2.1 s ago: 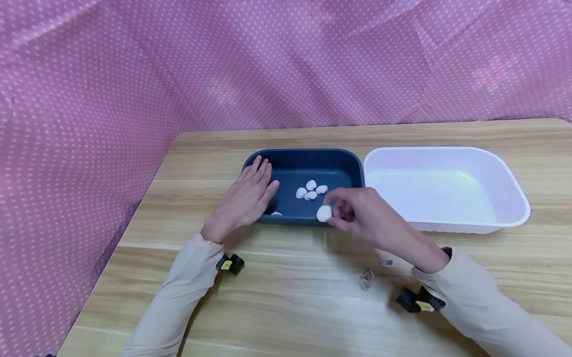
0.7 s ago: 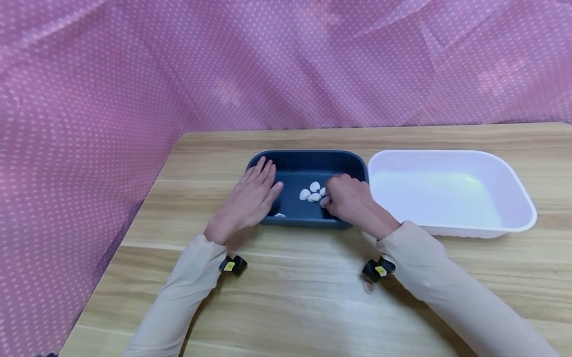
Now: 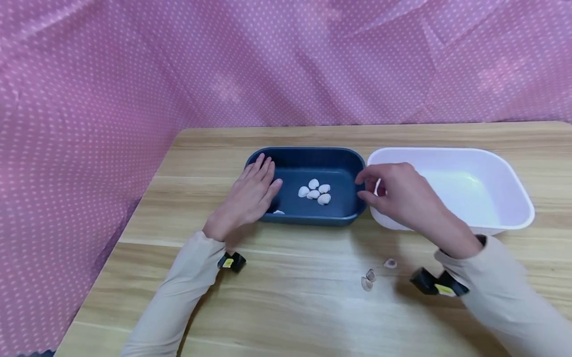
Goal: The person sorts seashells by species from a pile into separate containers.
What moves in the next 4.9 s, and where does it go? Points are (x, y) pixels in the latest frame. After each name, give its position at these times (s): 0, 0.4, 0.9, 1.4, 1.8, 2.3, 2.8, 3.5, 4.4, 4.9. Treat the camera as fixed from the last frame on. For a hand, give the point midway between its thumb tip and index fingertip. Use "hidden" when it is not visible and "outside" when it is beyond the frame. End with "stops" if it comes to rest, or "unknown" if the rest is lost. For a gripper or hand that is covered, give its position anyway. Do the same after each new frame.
small pale seashell with dark spot: (391, 264) (391, 264) (391, 263) (391, 269) (390, 269) (391, 263) (424, 224) (430, 193) (426, 197) (426, 197)
right hand: (351, 192) (374, 242) (386, 265) (384, 269) (386, 267) (384, 263) (420, 229) (428, 195) (428, 190) (391, 233)

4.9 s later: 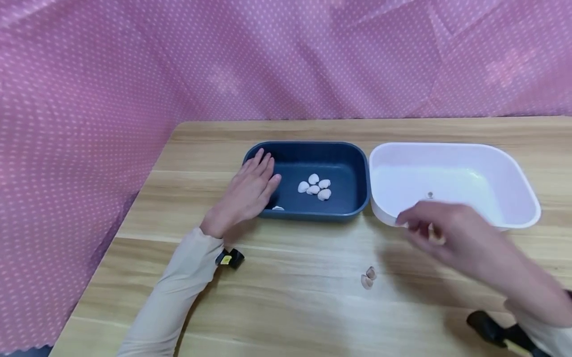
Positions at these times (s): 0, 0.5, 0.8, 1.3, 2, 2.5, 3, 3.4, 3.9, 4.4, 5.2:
small brown seashell: (371, 273) (370, 273) (371, 272) (371, 269) (374, 263) (377, 262) (375, 264) (380, 254) (398, 236) (437, 206) (451, 196)
right hand: (393, 233) (365, 273) (365, 271) (362, 273) (368, 266) (372, 262) (370, 264) (375, 256) (398, 239) (432, 208) (449, 198)

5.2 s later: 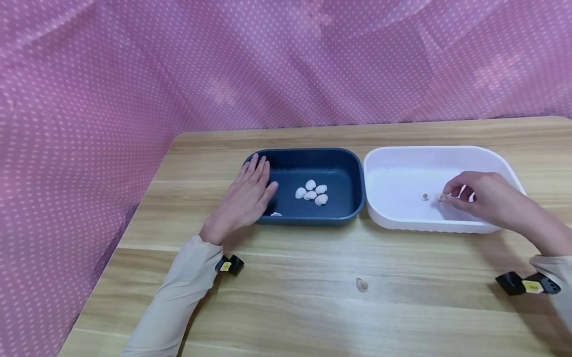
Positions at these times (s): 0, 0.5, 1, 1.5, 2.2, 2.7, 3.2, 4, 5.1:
small tan seashell: (362, 285) (362, 285) (362, 285) (362, 285) (360, 283) (359, 284) (357, 296) (356, 303) (357, 297)
right hand: (442, 199) (435, 201) (432, 199) (430, 196) (353, 281) (353, 283) (350, 293) (349, 304) (350, 297)

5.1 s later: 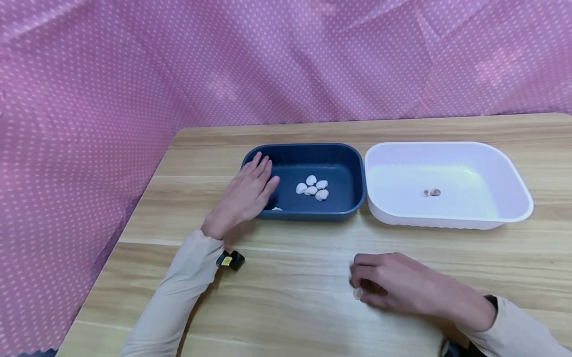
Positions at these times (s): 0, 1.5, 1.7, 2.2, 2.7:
small tan seashell: (358, 293) (436, 194) (440, 185) (430, 181) (428, 184)
right hand: (352, 293) (428, 197) (439, 191) (426, 184) (423, 185)

